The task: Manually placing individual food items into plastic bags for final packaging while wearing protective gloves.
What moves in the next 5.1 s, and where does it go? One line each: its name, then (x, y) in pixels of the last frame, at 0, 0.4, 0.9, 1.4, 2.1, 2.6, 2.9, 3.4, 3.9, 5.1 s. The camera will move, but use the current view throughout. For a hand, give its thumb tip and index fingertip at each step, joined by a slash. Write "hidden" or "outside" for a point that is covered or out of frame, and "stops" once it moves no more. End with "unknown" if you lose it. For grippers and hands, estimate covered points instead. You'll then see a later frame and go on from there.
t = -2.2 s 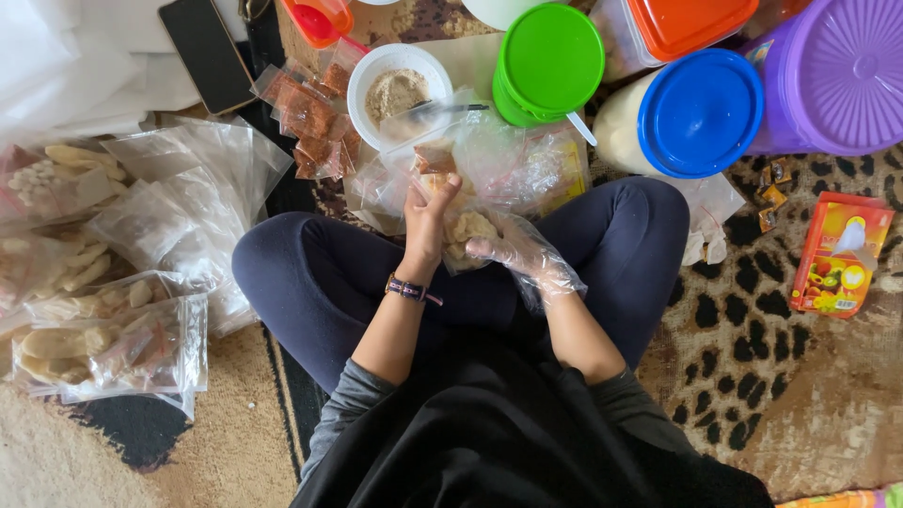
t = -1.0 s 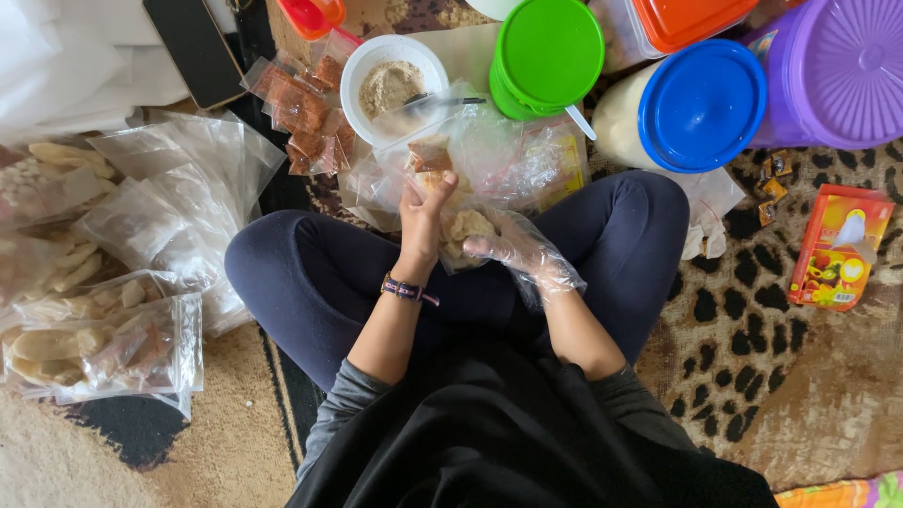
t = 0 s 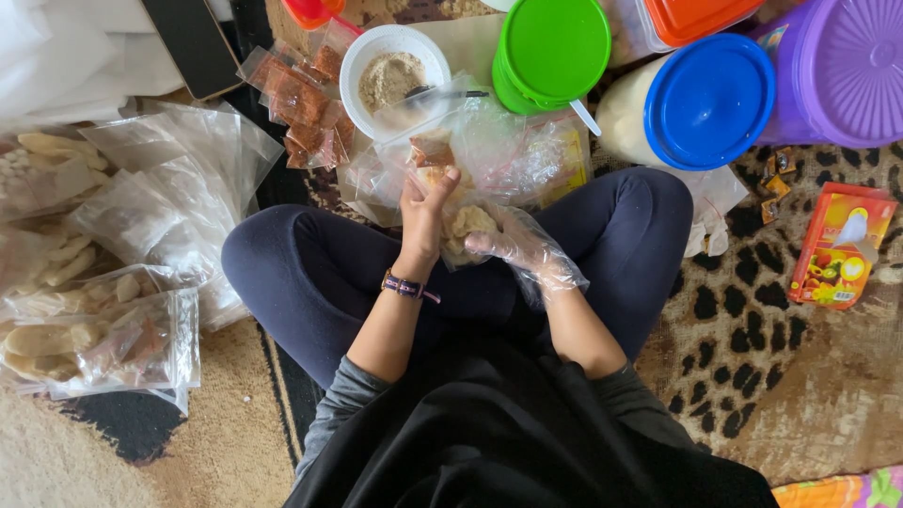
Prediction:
clear zip bag of crackers and seasoning sachet: (450, 182) (451, 181) (451, 181) (451, 183) (450, 182) (450, 180) (448, 183) (441, 197) (441, 199) (504, 285)
left hand: (458, 168)/(436, 161) (457, 167)/(435, 160) (457, 167)/(435, 159) (457, 168)/(436, 159) (458, 171)/(436, 161) (456, 171)/(436, 161) (454, 170)/(435, 160) (424, 161)/(418, 142) (412, 162)/(406, 150) (527, 335)/(513, 280)
right hand: (456, 244)/(454, 216) (456, 243)/(454, 217) (455, 244)/(455, 216) (456, 243)/(454, 214) (456, 244)/(453, 214) (456, 244)/(455, 214) (456, 244)/(453, 214) (467, 250)/(461, 231) (474, 245)/(467, 202) (545, 189)/(539, 189)

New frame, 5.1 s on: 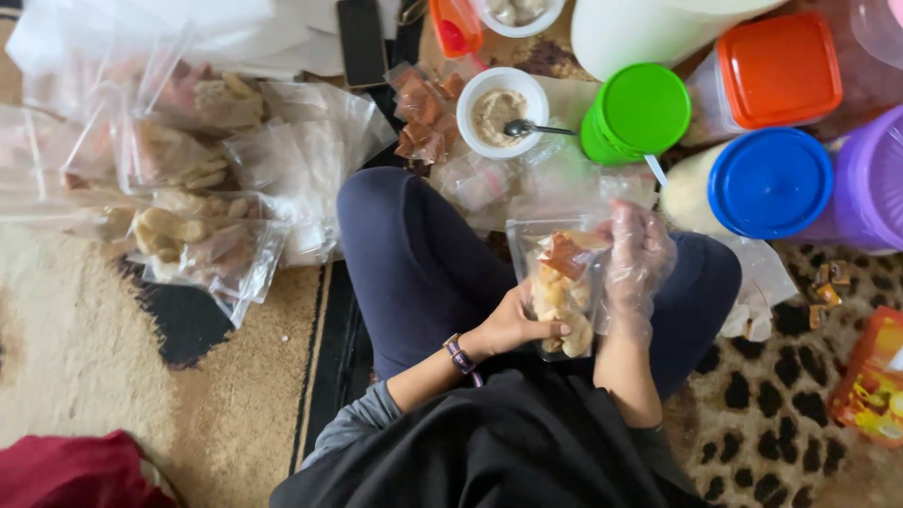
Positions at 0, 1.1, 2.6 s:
clear zip bag of crackers and seasoning sachet: (557, 286) (182, 352) (193, 200)
left hand: (564, 340)/(563, 291) (231, 330)/(199, 353) (229, 214)/(215, 185)
right hand: (617, 206)/(610, 209) (584, 223)/(586, 210) (589, 211)/(590, 201)

